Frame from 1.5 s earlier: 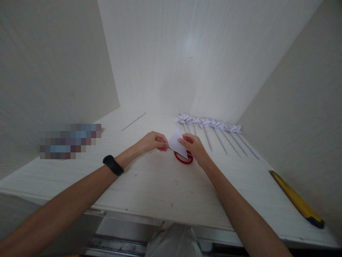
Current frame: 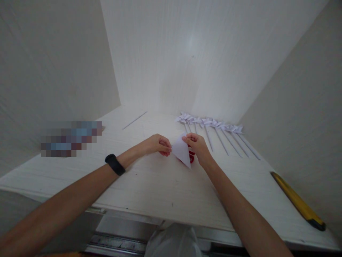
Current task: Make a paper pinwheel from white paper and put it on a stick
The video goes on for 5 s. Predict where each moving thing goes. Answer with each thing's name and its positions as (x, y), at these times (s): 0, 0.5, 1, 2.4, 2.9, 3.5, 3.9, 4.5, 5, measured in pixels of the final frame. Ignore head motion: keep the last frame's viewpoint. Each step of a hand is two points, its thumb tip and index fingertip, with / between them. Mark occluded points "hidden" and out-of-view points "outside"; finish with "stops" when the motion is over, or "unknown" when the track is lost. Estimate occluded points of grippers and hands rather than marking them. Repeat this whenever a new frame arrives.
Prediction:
white paper square: (181, 151) (182, 152) (181, 152) (178, 134) (177, 133) (176, 134) (176, 132) stops
left hand: (174, 151)/(171, 151) (173, 153)/(171, 152) (172, 154)/(170, 154) (168, 131)/(169, 132) (168, 132)/(168, 133) (170, 136)/(168, 136) (169, 134)/(167, 135) (169, 133)/(166, 133) (169, 133)/(167, 132)

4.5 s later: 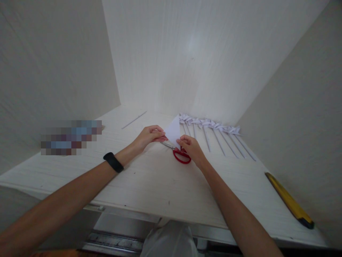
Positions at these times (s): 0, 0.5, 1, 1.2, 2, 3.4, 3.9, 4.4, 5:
white paper square: (173, 132) (174, 132) (177, 130) (177, 130) (176, 130) (164, 136) (169, 138) (173, 136) (172, 136)
left hand: (167, 134)/(164, 134) (167, 134)/(165, 133) (129, 121)/(115, 108) (124, 121)/(111, 108) (166, 128)/(167, 133) (170, 140)/(172, 134) (171, 144)/(172, 133) (170, 140)/(173, 132) (170, 137)/(169, 129)
right hand: (176, 140)/(179, 145) (176, 142)/(181, 146) (178, 140)/(183, 145) (178, 140)/(183, 145) (177, 141)/(181, 145) (174, 140)/(170, 148) (174, 144)/(173, 140) (180, 139)/(178, 135) (178, 139)/(178, 136)

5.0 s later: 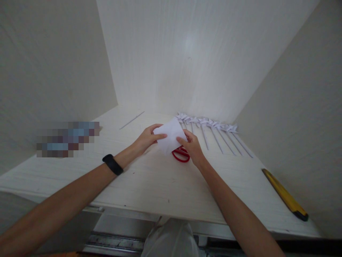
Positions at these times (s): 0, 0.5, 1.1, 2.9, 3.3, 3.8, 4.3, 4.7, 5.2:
white paper square: (170, 135) (170, 134) (169, 139) hidden (147, 110) (148, 112) (154, 116) (155, 118) (157, 118)
red-handled scissors: (178, 153) (178, 153) (178, 153) (178, 140) (178, 141) (180, 140) (175, 145) stops
left hand: (168, 136)/(167, 128) (169, 136)/(170, 133) (169, 138)/(170, 137) unknown
right hand: (176, 138)/(176, 135) (176, 139)/(175, 133) (175, 140)/(174, 138) (173, 141)/(176, 139) (170, 143)/(177, 140) (178, 134)/(172, 143) (170, 140)/(169, 151) (169, 141)/(169, 154) (170, 141)/(168, 155)

